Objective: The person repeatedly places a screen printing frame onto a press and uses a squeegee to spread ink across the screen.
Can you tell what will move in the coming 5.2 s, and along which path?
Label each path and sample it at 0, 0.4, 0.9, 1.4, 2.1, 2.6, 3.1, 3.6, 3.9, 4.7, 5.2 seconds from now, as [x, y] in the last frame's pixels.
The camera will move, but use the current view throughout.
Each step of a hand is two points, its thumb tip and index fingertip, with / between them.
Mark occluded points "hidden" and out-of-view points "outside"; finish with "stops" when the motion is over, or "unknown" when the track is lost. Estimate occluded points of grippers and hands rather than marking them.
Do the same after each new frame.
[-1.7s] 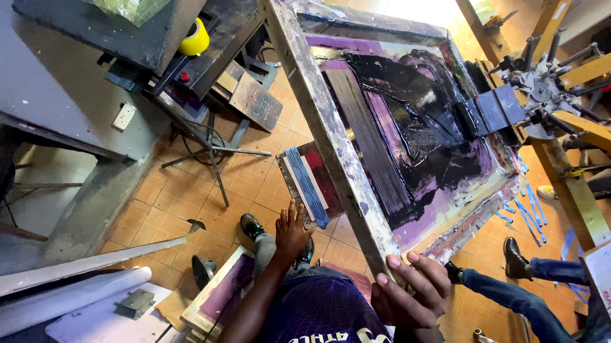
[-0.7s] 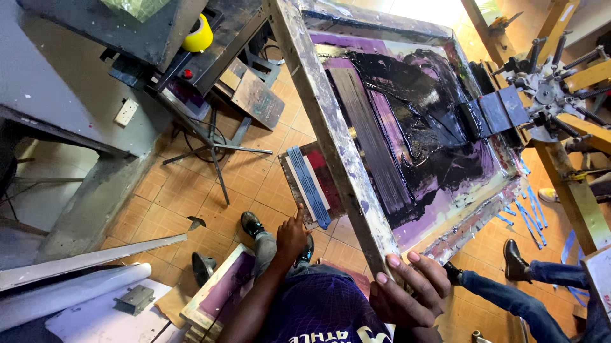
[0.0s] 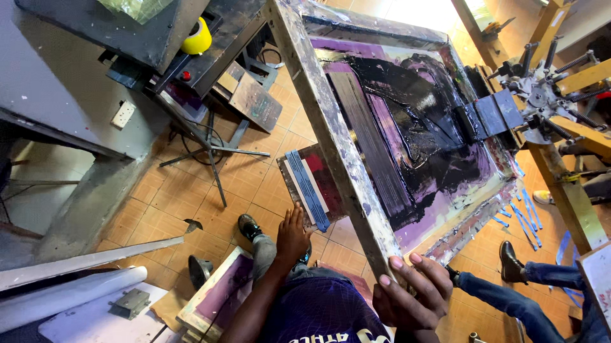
ink-stained screen printing frame: [395, 130] [396, 130] [396, 132] [396, 131] [396, 126] [397, 130] [398, 131] [396, 128] [395, 126] [369, 148] [349, 169]
dark red-stained platen with blue ribbons: [311, 188] [311, 187] [314, 187] [313, 184] [307, 172] [291, 122] [254, 24] stops
pale platen with red blotch and blue ribbons: [598, 276] [598, 276] [598, 276] [598, 276] [598, 276] [598, 276] [598, 276] [598, 276] [598, 276] [309, 198] hidden
left hand: [312, 232]/[301, 207] [311, 231]/[301, 206] [312, 231]/[301, 207] [311, 230]/[300, 205] [312, 229]/[300, 205] [282, 175]/[277, 163] [298, 208]/[286, 187] [297, 212]/[295, 209] [307, 228]/[304, 220] [302, 190]/[285, 162] [279, 215]/[288, 231]
right hand: [383, 283]/[384, 281] [380, 285]/[383, 280] [386, 283]/[385, 281] [384, 285]/[385, 282] [381, 287]/[383, 284] [386, 286]/[384, 282] [388, 287]/[391, 283] [385, 282]/[389, 280] [382, 284]/[382, 281] [331, 278]/[333, 276] [309, 273]/[300, 266]

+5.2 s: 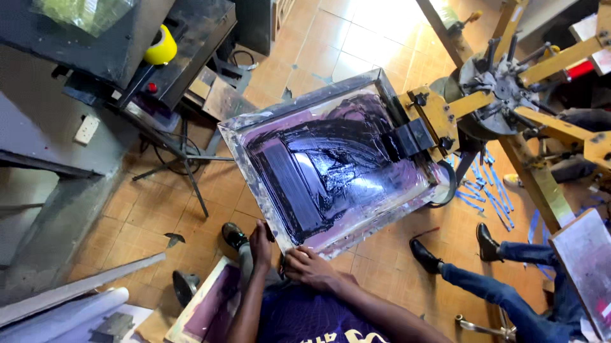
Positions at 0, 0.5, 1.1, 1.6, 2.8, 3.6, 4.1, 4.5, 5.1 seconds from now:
ink-stained screen printing frame: [327, 170] [321, 172] [321, 171] [323, 173] [319, 173] [321, 169] [328, 166] [347, 158] [373, 136]
small ink-covered squeegee: [401, 143] [373, 150] [348, 164] [197, 160] [297, 206] [365, 151] [443, 115] stops
pale platen with red blotch and blue ribbons: hidden hidden hidden hidden hidden hidden hidden [279, 192] [295, 185]
left hand: [258, 221]/[269, 237] [266, 215]/[269, 229] [265, 217]/[269, 231] [266, 215]/[269, 229] [264, 225]/[269, 235] [275, 241]/[282, 251] [283, 241]/[288, 252] [300, 241]/[299, 252] [291, 232]/[281, 211]
right hand: [293, 279]/[283, 272] [385, 140]/[387, 134] [366, 164]/[374, 159] [274, 153]/[259, 148] [340, 197]/[331, 186] [360, 169]/[363, 151] [298, 266]/[295, 262] [336, 301]/[329, 286] [377, 322]/[378, 286]

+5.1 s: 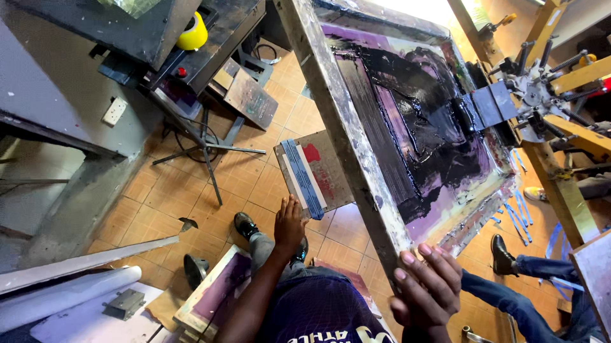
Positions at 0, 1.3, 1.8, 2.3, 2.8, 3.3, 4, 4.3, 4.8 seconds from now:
right hand: [396, 307]/[398, 273] [398, 289]/[407, 279] [397, 288]/[407, 281] [400, 287]/[405, 283] [396, 288]/[405, 282] [394, 289]/[403, 283] [397, 288]/[405, 281] [407, 286]/[409, 283] [401, 287]/[406, 282]

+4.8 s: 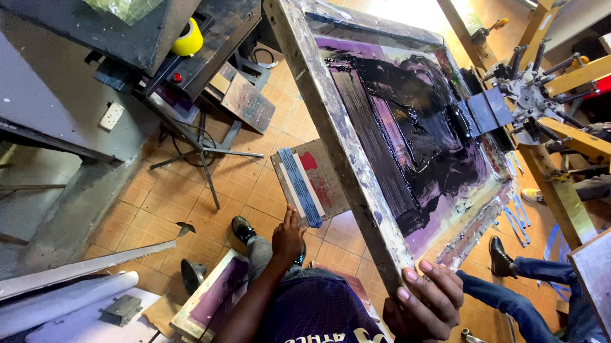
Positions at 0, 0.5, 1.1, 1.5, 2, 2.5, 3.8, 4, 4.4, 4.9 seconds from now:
pale platen with red blotch and blue ribbons: [309, 183] [309, 182] [299, 137] [294, 118] [296, 136] [302, 158] [308, 171] stops
left hand: [305, 230]/[295, 210] [305, 229]/[294, 208] [280, 178]/[271, 167] [282, 175]/[279, 150] [283, 181]/[285, 166] [299, 198]/[297, 192] [304, 215]/[300, 197] stops
right hand: [398, 300]/[403, 294] [393, 300]/[403, 292] [399, 297]/[410, 292] [409, 307]/[420, 299] [398, 300]/[405, 291] [374, 290]/[379, 280] [370, 287]/[375, 279] [376, 283]/[376, 278] [376, 289]/[380, 281] [374, 290]/[378, 279]

